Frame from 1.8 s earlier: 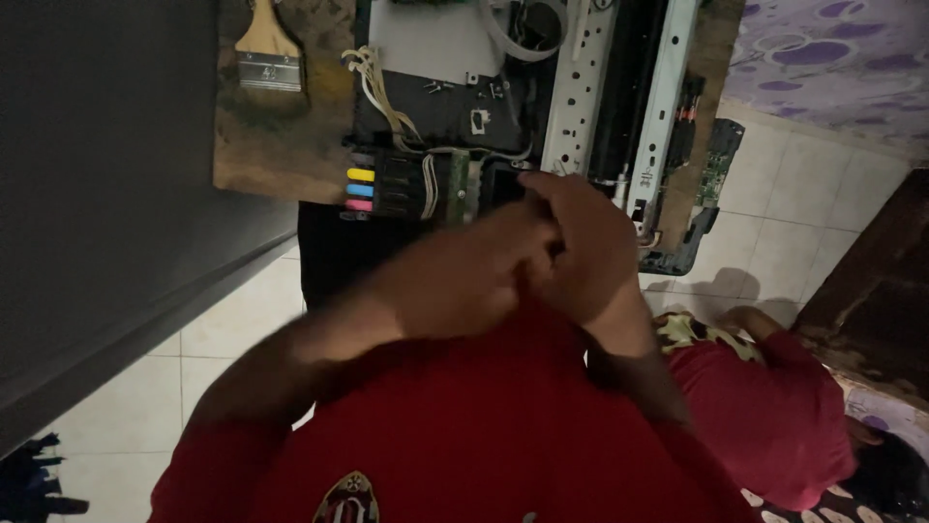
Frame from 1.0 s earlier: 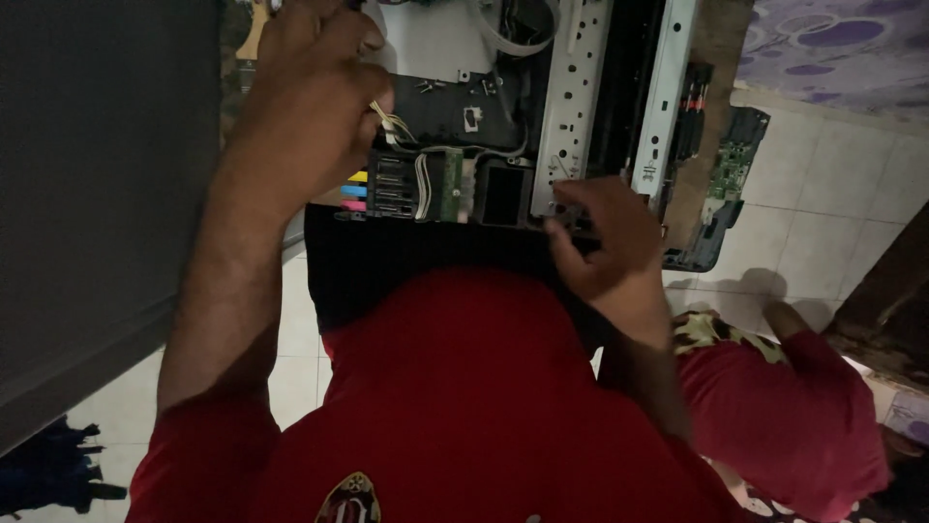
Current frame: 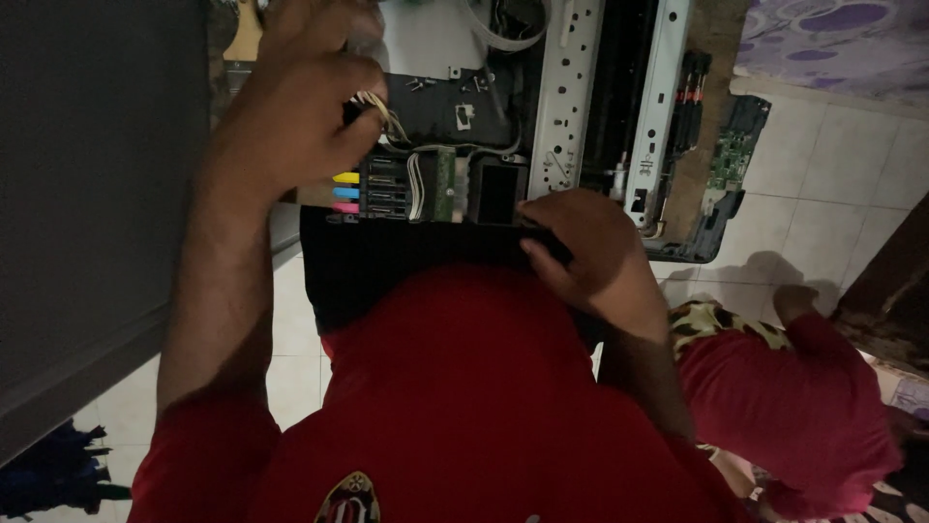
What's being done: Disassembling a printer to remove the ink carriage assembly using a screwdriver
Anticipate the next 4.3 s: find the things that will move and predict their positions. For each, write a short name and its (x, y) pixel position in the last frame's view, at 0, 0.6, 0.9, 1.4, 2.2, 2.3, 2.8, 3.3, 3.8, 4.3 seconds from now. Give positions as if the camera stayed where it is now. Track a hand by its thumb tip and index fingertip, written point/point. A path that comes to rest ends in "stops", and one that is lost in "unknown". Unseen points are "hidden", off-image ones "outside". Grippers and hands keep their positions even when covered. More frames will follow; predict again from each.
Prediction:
white cable bundle with connectors: hidden hidden hidden (362, 105) (339, 90) (339, 94) (360, 116) (369, 109) (357, 106) (360, 94)
yellow wire bundle: (380, 109) (367, 94) (365, 85) (350, 109) stops
left hand: (379, 117)/(378, 98) (393, 112)/(371, 85) (398, 108)/(361, 59) (355, 96)/(342, 99) (348, 100)/(342, 120) (350, 101)/(342, 121) (361, 124)/(365, 127) (369, 124)/(352, 131) (377, 113)/(351, 129) (365, 116)/(349, 117)
right hand: (522, 245)/(518, 208) (523, 246)/(518, 210) (520, 246)/(518, 211) (515, 247)/(512, 210) (414, 220)/(386, 133) (406, 205)/(376, 120) (391, 193)/(374, 125) (393, 200)/(372, 117) (397, 201)/(372, 110) (392, 191)/(377, 81)

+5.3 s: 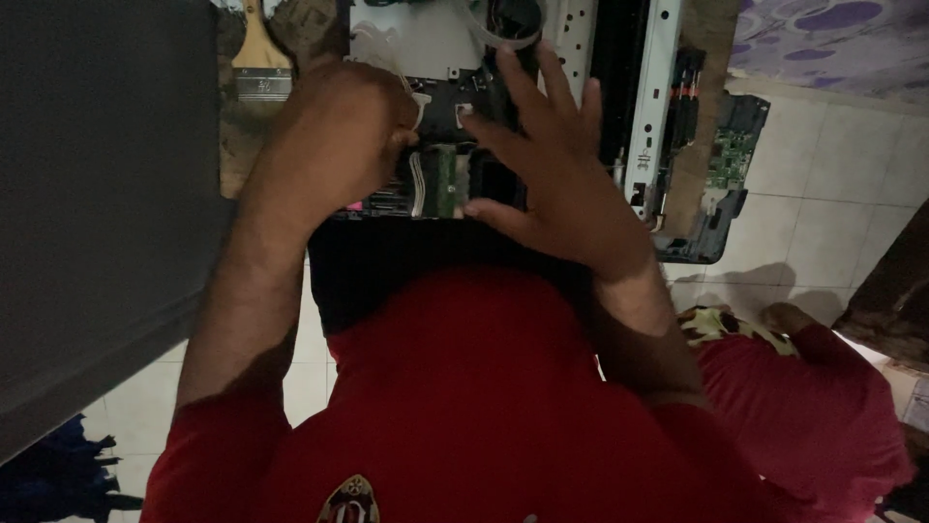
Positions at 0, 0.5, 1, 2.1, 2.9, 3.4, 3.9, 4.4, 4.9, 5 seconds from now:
white cable bundle with connectors: (420, 108) (414, 108) (378, 104) (370, 133) (361, 145) (332, 151) (333, 154) (335, 150) (324, 138) (327, 132)
yellow wire bundle: (380, 51) (380, 51) (380, 51) (380, 51) (380, 51) (375, 83) (371, 81) (365, 101) (368, 90) (368, 90)
left hand: (402, 133)/(393, 145) (415, 138)/(404, 143) (402, 104)/(364, 127) (385, 132)/(386, 139) (364, 150)/(383, 149) (362, 150)/(366, 135) (365, 154)/(368, 145) (363, 148)/(356, 136) (349, 143)/(339, 123) (351, 138)/(339, 113)
right hand: (463, 208)/(460, 120) (477, 206)/(477, 119) (474, 213)/(470, 128) (415, 197)/(382, 104) (424, 111)/(408, 108) (419, 107)/(407, 98) (416, 117)/(414, 103) (401, 114)/(402, 93) (464, 143)/(454, 69) (488, 189)/(493, 94)

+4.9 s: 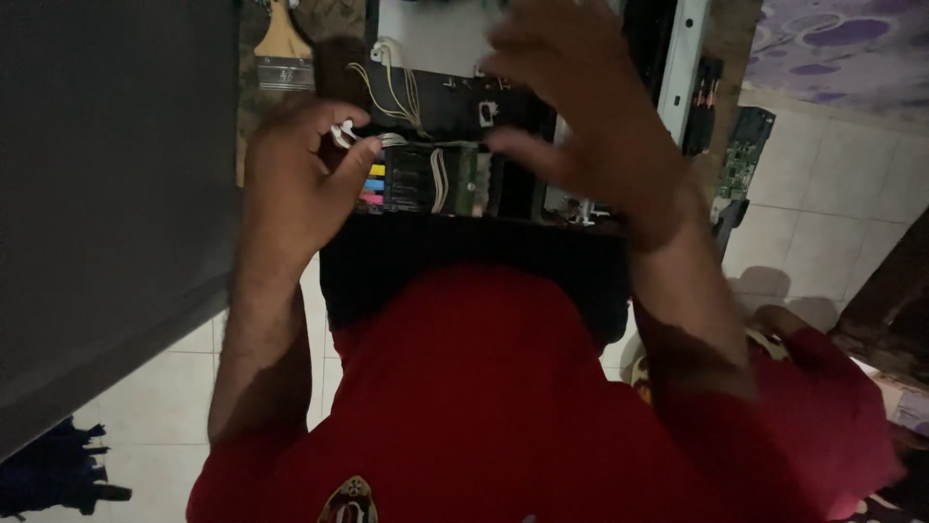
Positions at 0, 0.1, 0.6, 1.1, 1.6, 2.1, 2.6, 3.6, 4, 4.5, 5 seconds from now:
ink carriage assembly with coloured tabs: (425, 180) (425, 180) (421, 180) (416, 182) (421, 182) (432, 176) (454, 172) (494, 206) (509, 217) (503, 231) (505, 231)
white cable bundle with connectors: (348, 135) (352, 129) (365, 127) (365, 127) (372, 101) (384, 89) (414, 78) (421, 109) (405, 170) (404, 189) (394, 203)
left hand: (373, 141)/(365, 121) (376, 136)/(365, 111) (375, 169)/(345, 123) (357, 159)/(359, 164) (360, 163)/(362, 161) (426, 222)/(344, 122) (462, 218)/(405, 121) (473, 264)/(447, 186) (451, 186)/(473, 160) (489, 185)/(508, 160) (497, 210)/(526, 166)
right hand: (488, 145)/(486, 72) (509, 192)/(522, 99) (458, 241)/(462, 139) (462, 233)/(454, 131) (453, 231)/(465, 123) (463, 223)/(484, 116) (486, 222)/(522, 104) (526, 232)/(585, 144) (548, 218)/(580, 146) (563, 231)/(588, 163) (570, 225)/(594, 162)

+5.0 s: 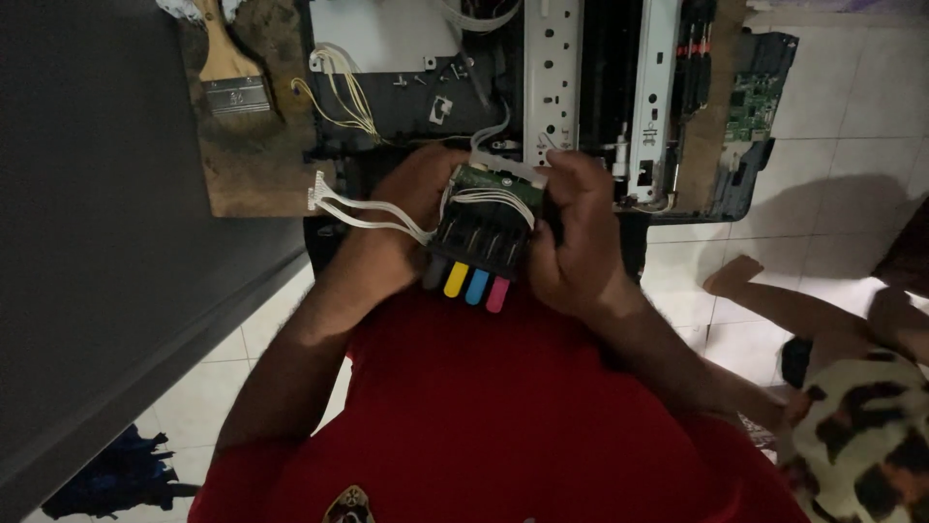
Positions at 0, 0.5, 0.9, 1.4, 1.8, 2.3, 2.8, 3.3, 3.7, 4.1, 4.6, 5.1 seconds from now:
ink carriage assembly with coloured tabs: (486, 228) (488, 237) (490, 255) (486, 277) (482, 259) (459, 232) (469, 209) (444, 200) (442, 206) (446, 209) stops
black and red screwdriver: (694, 57) (694, 57) (694, 57) (694, 57) (694, 57) (694, 57) (694, 57) (694, 57) (694, 57) (693, 63) (737, 67) (853, 138)
white cable bundle with connectors: (367, 216) (373, 228) (377, 257) (370, 306) (346, 270) (336, 214) (320, 170) (301, 179) (305, 182) (308, 182) (310, 183) (301, 182)
left hand: (483, 202)/(505, 152) (513, 192)/(525, 188) (481, 200)/(491, 158) (449, 210)/(470, 190) (405, 201)/(442, 183) (232, 258)/(213, 158) (479, 271)/(432, 140) (445, 256)/(417, 145) (434, 259)/(404, 156) (437, 259)/(406, 153) (463, 255)/(418, 161) (461, 256)/(416, 170)
right hand: (548, 220)/(561, 153) (551, 222)/(560, 160) (557, 227)/(564, 154) (526, 298)/(547, 148) (520, 268)/(529, 141) (491, 261)/(522, 119) (495, 240)/(535, 116) (609, 207)/(610, 151) (696, 110)/(737, 82) (676, 99)/(709, 67) (727, 87)/(722, 97) (836, 188)/(836, 92)

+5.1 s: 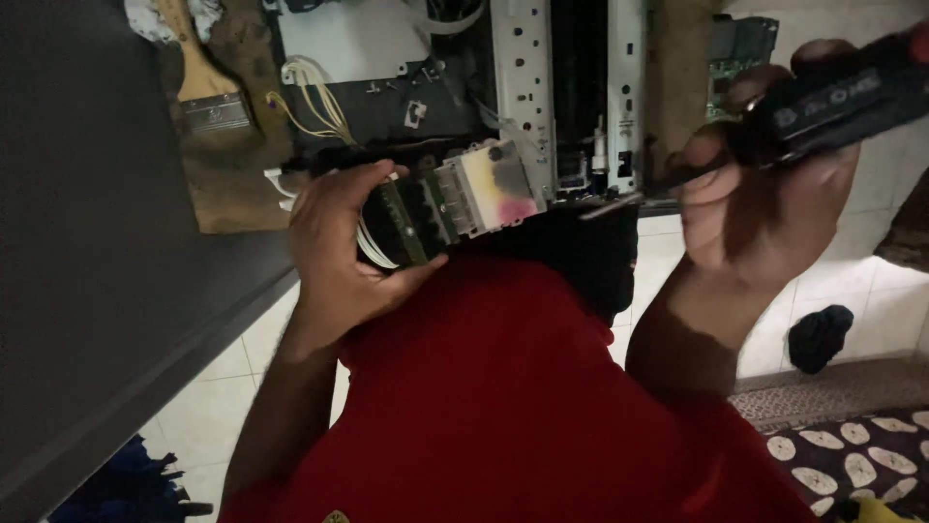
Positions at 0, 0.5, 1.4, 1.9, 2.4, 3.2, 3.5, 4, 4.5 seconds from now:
black and red screwdriver: (827, 105) (735, 155) (689, 203) (631, 208) (621, 209) (624, 202) (625, 179) (647, 115) (618, 144)
white cable bundle with connectors: (280, 187) (276, 192) (280, 191) (280, 193) (280, 195) (286, 195) (291, 192) (299, 194) (302, 195)
left hand: (447, 253)/(394, 168) (447, 257)/(404, 180) (449, 251)/(405, 176) (448, 256)/(406, 178) (448, 258)/(407, 180) (450, 259)/(395, 169) (446, 257)/(385, 159) (451, 244)/(379, 148) (463, 265)/(387, 161)
right hand: (812, 156)/(806, 60) (687, 202)/(721, 108) (623, 232)/(676, 167) (579, 239)/(596, 180) (565, 236)/(582, 181) (553, 224)/(568, 175) (553, 219)/(557, 156) (543, 161)/(649, 49) (685, 180)/(678, 67)

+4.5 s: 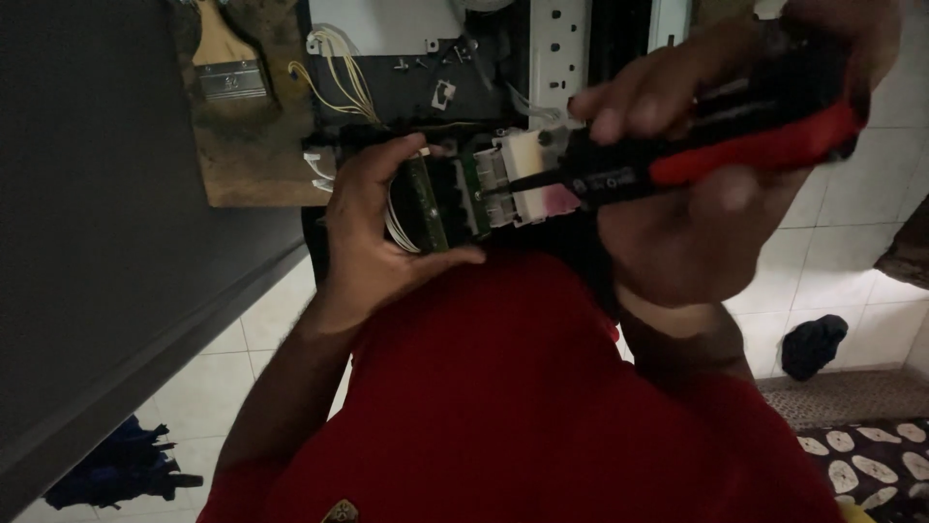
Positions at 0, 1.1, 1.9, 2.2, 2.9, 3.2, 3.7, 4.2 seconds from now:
black and red screwdriver: (697, 138) (700, 149) (710, 136) (695, 150) (694, 171) (700, 169) (685, 161) (688, 143)
right hand: (754, 181)/(756, 58) (890, 110)/(775, 78) (851, 120)/(803, 53) (891, 202)/(811, 43) (822, 141)/(697, 148) (746, 187)/(709, 146) (870, 186)/(747, 133) (889, 146)/(787, 60)

